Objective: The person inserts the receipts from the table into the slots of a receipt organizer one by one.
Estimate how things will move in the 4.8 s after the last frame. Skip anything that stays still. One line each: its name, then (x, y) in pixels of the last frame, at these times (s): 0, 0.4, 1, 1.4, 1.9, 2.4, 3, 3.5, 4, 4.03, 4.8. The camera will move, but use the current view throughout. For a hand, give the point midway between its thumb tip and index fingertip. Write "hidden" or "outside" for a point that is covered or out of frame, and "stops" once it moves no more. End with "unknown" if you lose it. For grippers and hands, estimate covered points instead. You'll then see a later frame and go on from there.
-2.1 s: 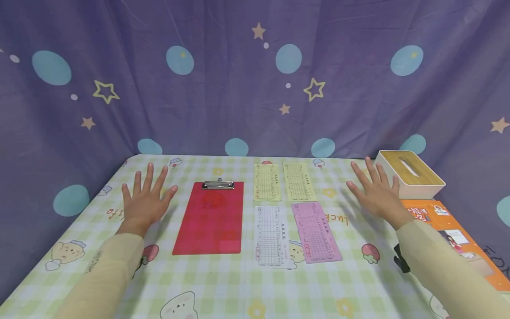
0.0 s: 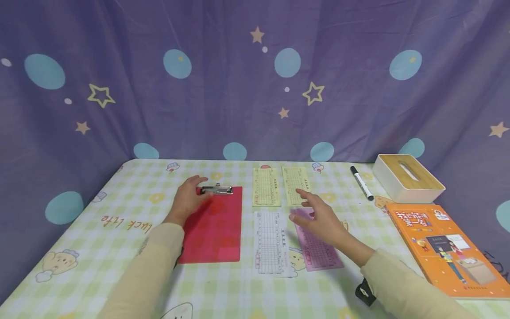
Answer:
red clipboard: (212, 222) (212, 222) (213, 223) (213, 223) (213, 226) (213, 232) (213, 235) stops
left hand: (203, 186) (209, 188) (211, 189) (212, 191) (211, 192) (211, 197) stops
right hand: (287, 202) (281, 215) (274, 230) (274, 234) stops

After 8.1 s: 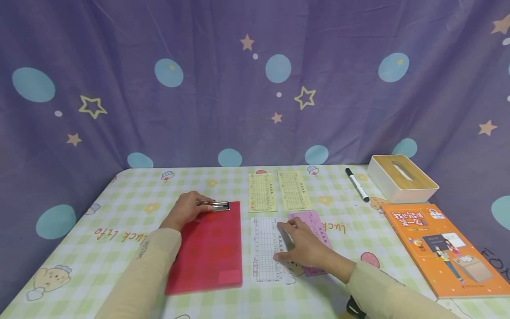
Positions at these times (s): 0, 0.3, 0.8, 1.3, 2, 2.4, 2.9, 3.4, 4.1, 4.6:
white receipt: (269, 249) (269, 249) (269, 249) (269, 249) (269, 249) (269, 249) (270, 250) (264, 237) (219, 254) (215, 254)
right hand: (270, 241) (270, 241) (270, 241) (270, 241) (268, 243) (267, 243) (275, 247) (268, 229) (227, 245) (230, 246)

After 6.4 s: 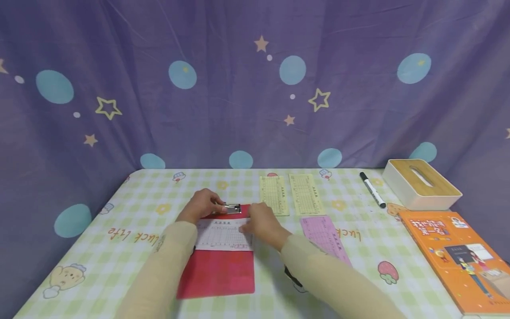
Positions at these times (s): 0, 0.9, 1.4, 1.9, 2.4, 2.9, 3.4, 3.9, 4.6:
white receipt: (223, 235) (224, 222) stops
right hand: (237, 227) (239, 212) (239, 212) (239, 212) (240, 212) (240, 212) (227, 247) stops

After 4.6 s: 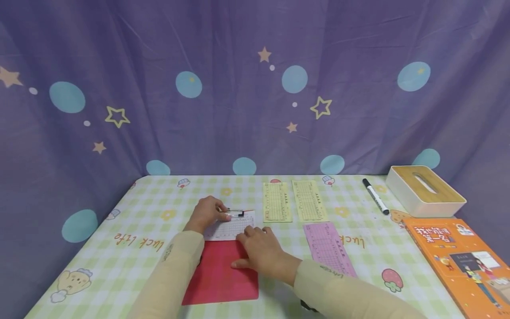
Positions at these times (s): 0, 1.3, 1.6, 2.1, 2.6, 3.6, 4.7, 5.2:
right hand: (230, 254) (235, 253) (242, 252) (272, 230) (311, 223) (323, 237) (334, 247) (324, 235)

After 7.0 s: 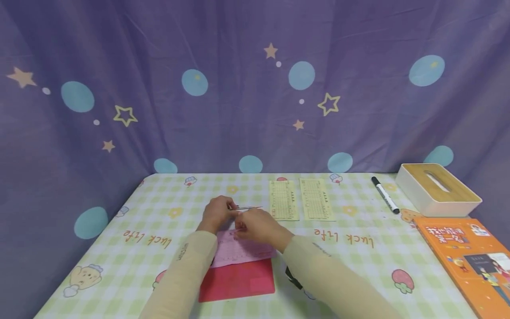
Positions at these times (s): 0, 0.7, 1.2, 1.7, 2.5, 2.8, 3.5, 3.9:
pink receipt: (241, 248) (240, 247) (241, 246) (241, 243) (238, 233) (237, 231) (236, 228) (236, 225)
right hand: (231, 236) (242, 223) (254, 234) (253, 231) (249, 227) (249, 225) (249, 222) (251, 218)

